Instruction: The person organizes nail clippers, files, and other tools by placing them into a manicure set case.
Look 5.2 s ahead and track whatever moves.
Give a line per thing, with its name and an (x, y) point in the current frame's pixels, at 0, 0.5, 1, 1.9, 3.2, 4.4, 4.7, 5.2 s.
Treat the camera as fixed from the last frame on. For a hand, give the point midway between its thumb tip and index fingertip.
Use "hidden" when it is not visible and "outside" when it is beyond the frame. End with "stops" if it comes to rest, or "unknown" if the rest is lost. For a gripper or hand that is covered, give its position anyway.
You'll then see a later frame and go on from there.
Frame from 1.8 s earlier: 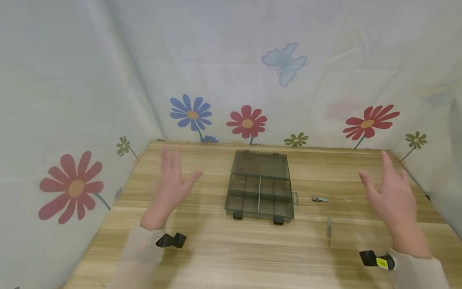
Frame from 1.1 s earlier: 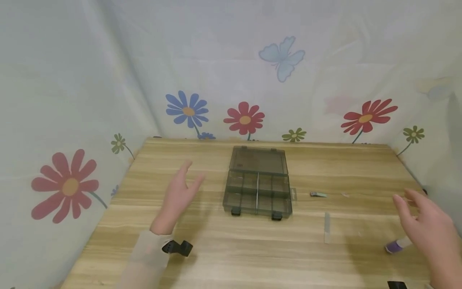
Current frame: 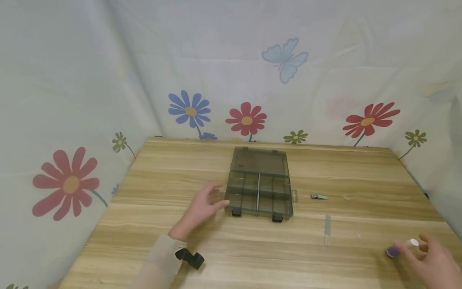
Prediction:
purple nail polish bottle: (398, 249) (400, 248) (400, 245) (399, 242) (361, 205) (311, 181) (305, 179) (295, 177)
right hand: (400, 237) (394, 245) (390, 245) (386, 242) (350, 208) (306, 186) (302, 184) (292, 181)

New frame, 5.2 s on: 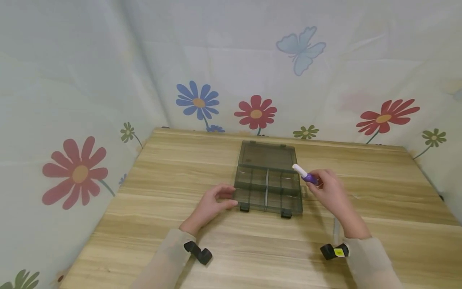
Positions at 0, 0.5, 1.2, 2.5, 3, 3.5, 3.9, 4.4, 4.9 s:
purple nail polish bottle: (306, 175) (293, 173) (285, 177) stops
right hand: (302, 179) (290, 177) (283, 181) (283, 178) (295, 174) (311, 173) (324, 177) (322, 188) (318, 193)

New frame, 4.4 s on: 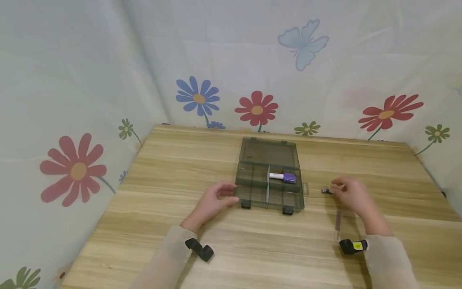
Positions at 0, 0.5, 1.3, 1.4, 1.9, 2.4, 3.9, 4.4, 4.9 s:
metal nail clippers: (328, 190) (327, 190) (325, 185) (324, 184) (320, 178) (310, 171) (267, 166) (256, 168) (251, 169)
right hand: (324, 185) (320, 190) (318, 186) (318, 185) (315, 180) (304, 174) (263, 169) (253, 171) (247, 172)

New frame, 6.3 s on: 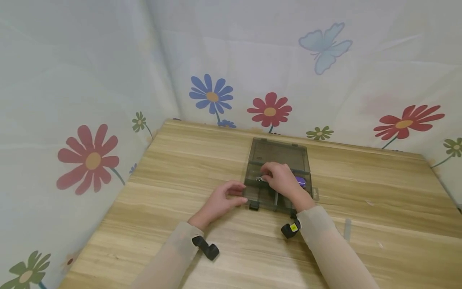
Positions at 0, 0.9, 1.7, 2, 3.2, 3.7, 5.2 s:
right hand: (256, 174) (272, 173) (291, 180) (302, 184) (322, 199) (331, 213) (338, 221)

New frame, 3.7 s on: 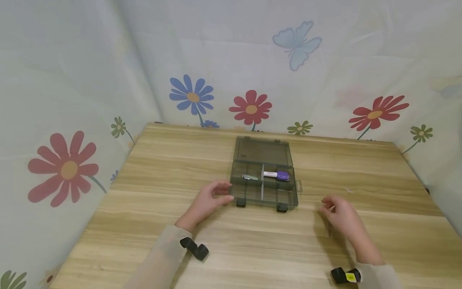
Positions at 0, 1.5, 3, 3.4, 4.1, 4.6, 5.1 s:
flat metal nail file: (330, 225) (327, 210) (303, 182) (291, 178) (268, 174) (250, 176) (238, 178)
right hand: (314, 204) (321, 211) (299, 184) (288, 180) (267, 177) (251, 178) (239, 181)

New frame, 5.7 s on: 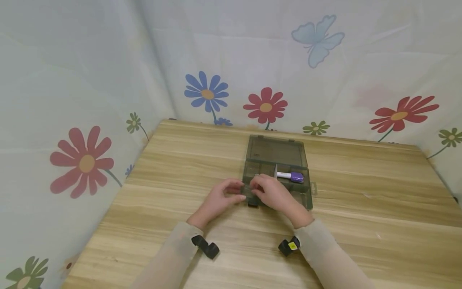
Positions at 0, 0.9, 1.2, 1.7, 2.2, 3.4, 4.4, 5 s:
right hand: (246, 189) (252, 187) (258, 185) (268, 186) (281, 187) (319, 197) (355, 215) (372, 224)

